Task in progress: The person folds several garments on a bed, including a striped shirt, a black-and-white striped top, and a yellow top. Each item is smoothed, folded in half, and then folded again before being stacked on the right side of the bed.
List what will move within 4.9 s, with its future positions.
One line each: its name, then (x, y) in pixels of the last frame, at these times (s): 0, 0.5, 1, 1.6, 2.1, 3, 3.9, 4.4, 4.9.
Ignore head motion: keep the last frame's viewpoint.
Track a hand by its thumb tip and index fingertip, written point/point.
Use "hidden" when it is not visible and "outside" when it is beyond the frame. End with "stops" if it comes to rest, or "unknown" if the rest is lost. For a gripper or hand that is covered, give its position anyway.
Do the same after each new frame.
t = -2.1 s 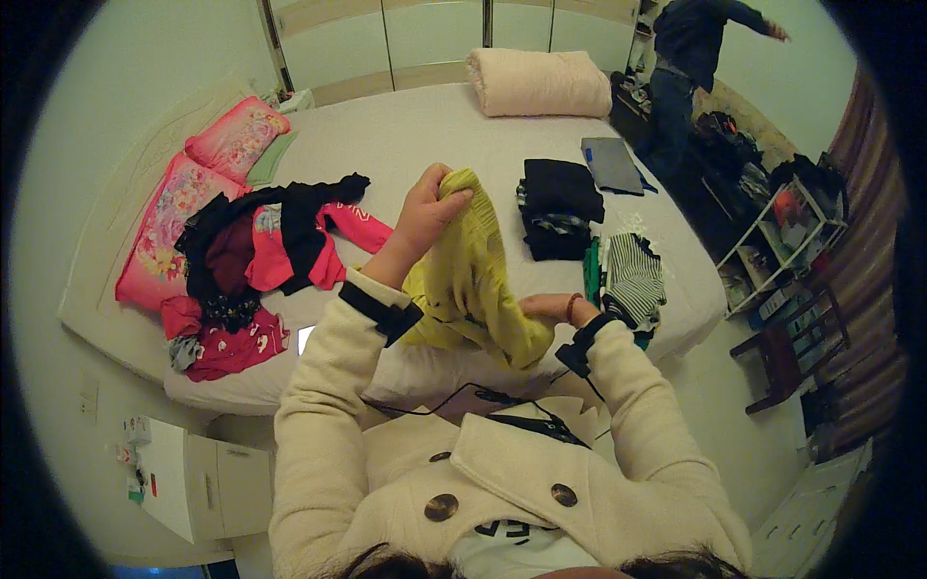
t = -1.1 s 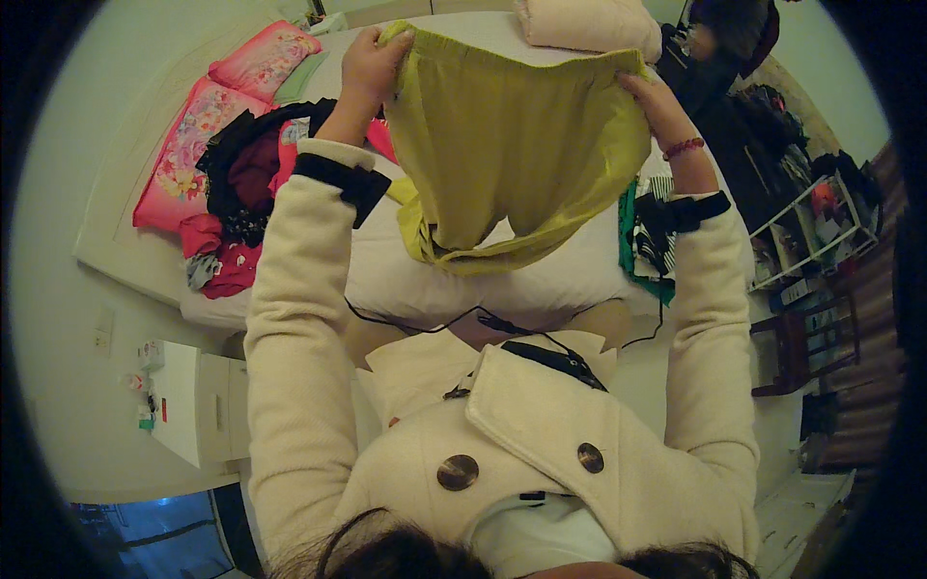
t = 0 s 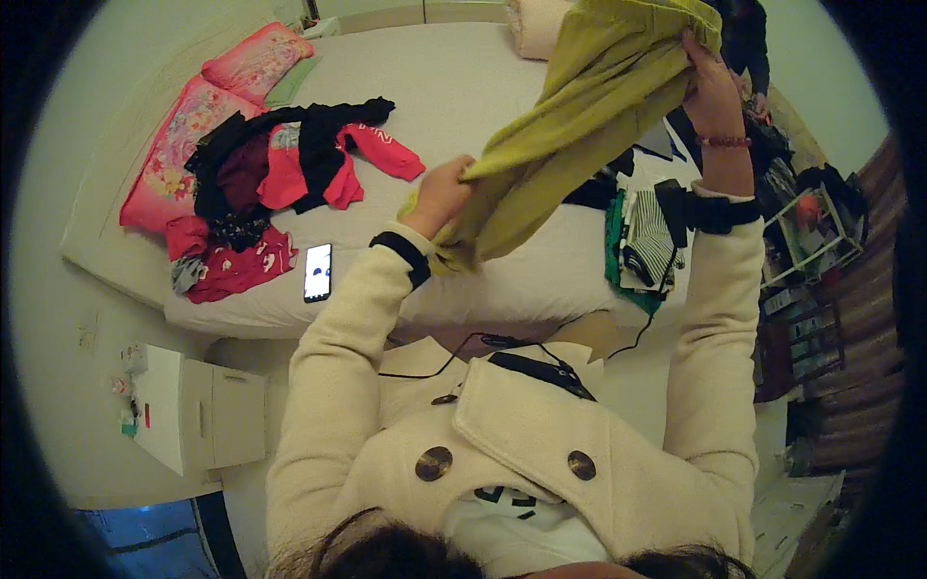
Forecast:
yellow-green trousers: (572, 130) (608, 144) (565, 100) (521, 123) (527, 105) (473, 171) (484, 161) (515, 174) (518, 200)
left hand: (484, 185)/(480, 171) (518, 179)/(537, 202) (398, 61)/(420, 50) (373, 55)/(375, 59) (399, 69)/(404, 64) (357, 61)/(377, 55) (375, 46)/(394, 46) (433, 90)/(452, 89) (450, 103)/(465, 97)
right hand: (671, 60)/(678, 23) (721, 33)/(688, 15) (760, 63)/(748, 43) (736, 72)/(729, 47) (768, 67)/(765, 37) (591, 103)/(555, 98) (595, 76)/(592, 78) (637, 87)/(624, 90) (625, 118)/(618, 126)

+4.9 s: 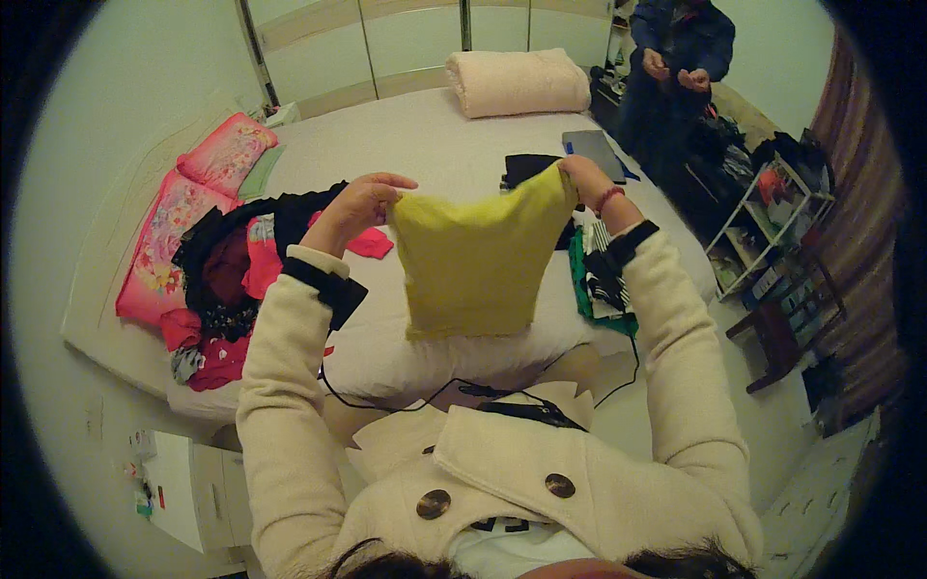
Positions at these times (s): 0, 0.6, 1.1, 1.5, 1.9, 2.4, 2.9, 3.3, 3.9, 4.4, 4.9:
yellow-green trousers: (472, 261) (469, 246) (452, 227) (447, 222) (436, 213) (433, 213) (426, 149) (451, 300) stops
left hand: (394, 186)/(407, 177) (378, 197)/(393, 180) (360, 172)/(378, 154) (344, 158)/(358, 135) (331, 147)/(357, 126) (348, 140)/(357, 131) (337, 157)/(340, 142) (409, 387)/(422, 382) (426, 367)/(423, 355) (448, 380)/(457, 356) (448, 386)/(455, 358)
right hand: (559, 160)/(555, 169) (552, 155)/(543, 148) (553, 151)/(544, 149) (559, 143)/(549, 138) (562, 130)/(555, 128) (502, 118)/(492, 114) (523, 113)/(510, 101) (524, 341)/(517, 342) (511, 340)/(511, 334) (496, 368)/(487, 348) (497, 355)/(488, 348)

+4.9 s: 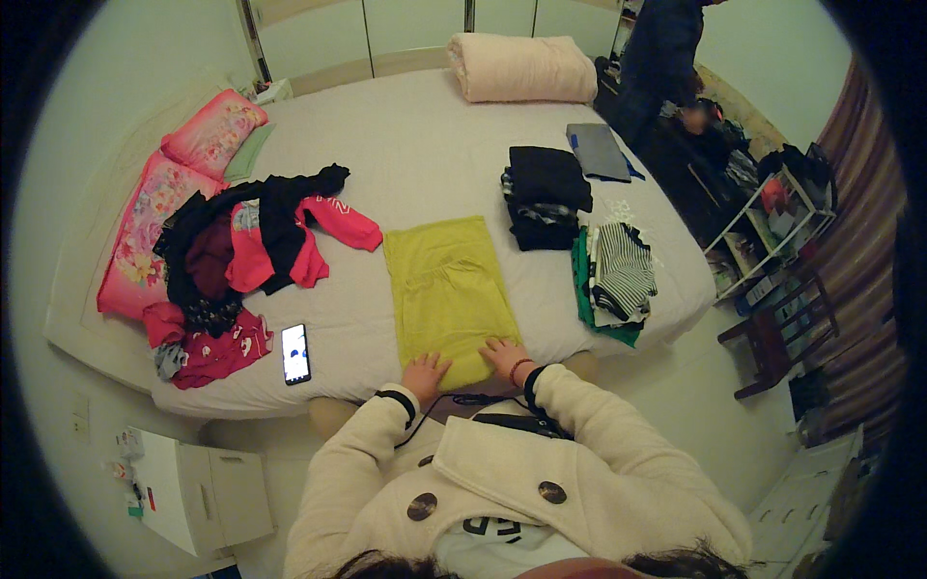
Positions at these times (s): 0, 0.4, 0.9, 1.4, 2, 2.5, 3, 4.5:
left hand: (440, 389)/(448, 361) (440, 389)/(449, 360) (433, 381)/(436, 363) (412, 373)/(408, 373) (421, 384)/(412, 389) (415, 380)/(415, 384) (417, 389)/(419, 389) (423, 378)/(429, 365)
right hand: (492, 359)/(482, 351) (493, 363)/(482, 350) (495, 356)/(489, 348) (512, 342)/(516, 333) (514, 343)/(519, 335) (524, 342)/(525, 333) (515, 339)/(517, 326) (507, 377)/(490, 355)

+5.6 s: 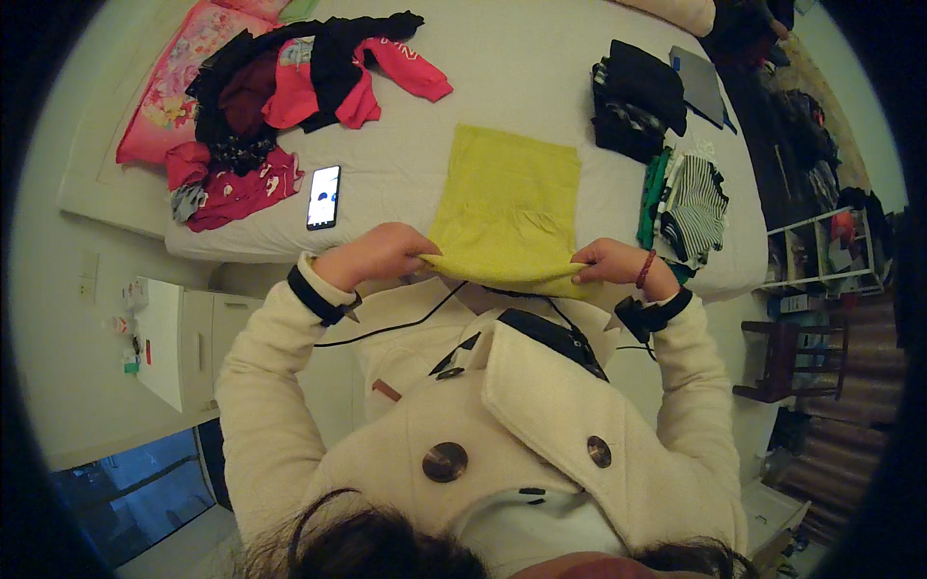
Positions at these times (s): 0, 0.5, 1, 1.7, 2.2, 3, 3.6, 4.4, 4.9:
yellow-green trousers: (510, 210) (520, 134) (517, 140) (441, 123) (496, 194) (508, 186) (535, 186) (534, 185) (529, 223)
left hand: (421, 264)/(435, 251) (491, 121)/(499, 95) (473, 183)/(487, 163) (413, 34)/(420, 17) (440, 196)/(438, 173) (474, 199)/(469, 181) (534, 229)/(546, 204) (527, 239)/(530, 209) (500, 225)/(515, 200)
right hand: (578, 276)/(578, 272) (583, 130)/(579, 114) (539, 201)/(532, 176) (490, 107)/(481, 101) (568, 219)/(571, 209) (496, 231)/(496, 210) (558, 221)/(556, 219) (552, 212)/(559, 202) (566, 216)/(554, 202)

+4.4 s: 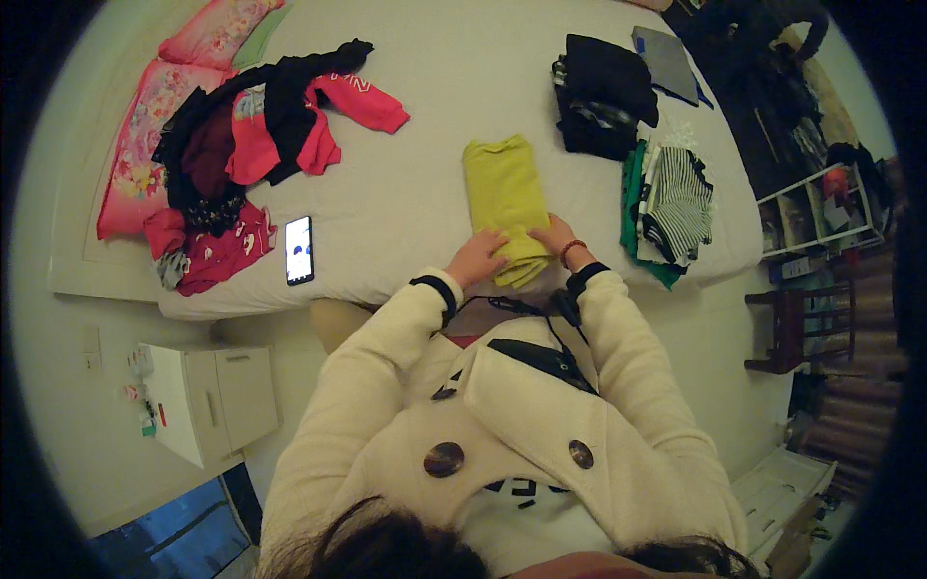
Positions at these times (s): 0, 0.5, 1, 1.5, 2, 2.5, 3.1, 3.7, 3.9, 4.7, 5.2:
yellow-green trousers: (505, 206) (502, 252) (489, 190) (486, 228) (484, 231) (485, 227) (484, 226) (481, 230) (477, 206) (460, 233) (459, 242)
left hand: (505, 263)/(505, 232) (473, 258)/(485, 229) (436, 218)/(440, 209) (477, 202)/(473, 174) (467, 237)/(458, 207) (440, 245)/(415, 226) (437, 247)/(434, 240) (425, 236)/(424, 221) (409, 200)/(403, 181) (440, 241)/(440, 239) (443, 242)/(451, 239)
right hand: (529, 230)/(535, 218) (538, 241)/(523, 228) (546, 221)/(543, 215) (499, 196)/(501, 172) (522, 225)/(532, 198) (545, 236)/(563, 216) (541, 239)/(551, 236) (534, 254)/(529, 240) (533, 250)/(527, 245) (510, 231)/(520, 226) (499, 255)/(492, 256)

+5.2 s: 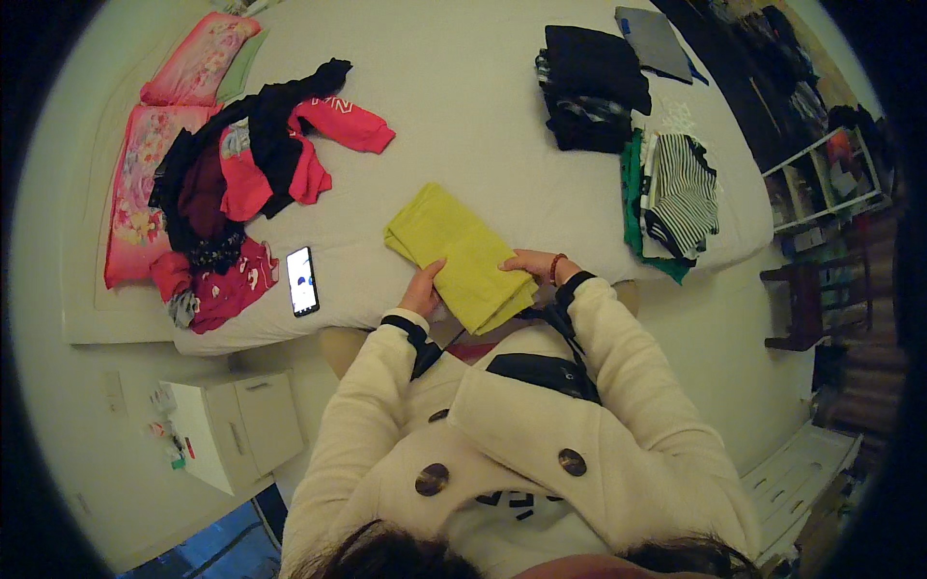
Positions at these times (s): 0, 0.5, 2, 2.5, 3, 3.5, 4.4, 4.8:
yellow-green trousers: (459, 258) (482, 209) (493, 235) (494, 236) (495, 233) (489, 234) (602, 33) (601, 71)
folded black garment: (595, 65) (595, 65) (595, 65) (597, 55) (584, 56) (568, 44) stops
left hand: (442, 260)/(450, 255) (460, 224)/(464, 213) (471, 227)/(469, 224) (474, 229)/(472, 223) (474, 226)/(469, 220) (477, 247)/(473, 236) (560, 72)/(549, 57) (490, 165)/(486, 160)
right hand: (500, 267)/(494, 267) (523, 237)/(511, 232) (601, 99)/(590, 64) (626, 78)/(629, 72) (606, 106)/(603, 84) (509, 244)/(503, 242) (638, 54)/(640, 39) (627, 98)/(632, 80)

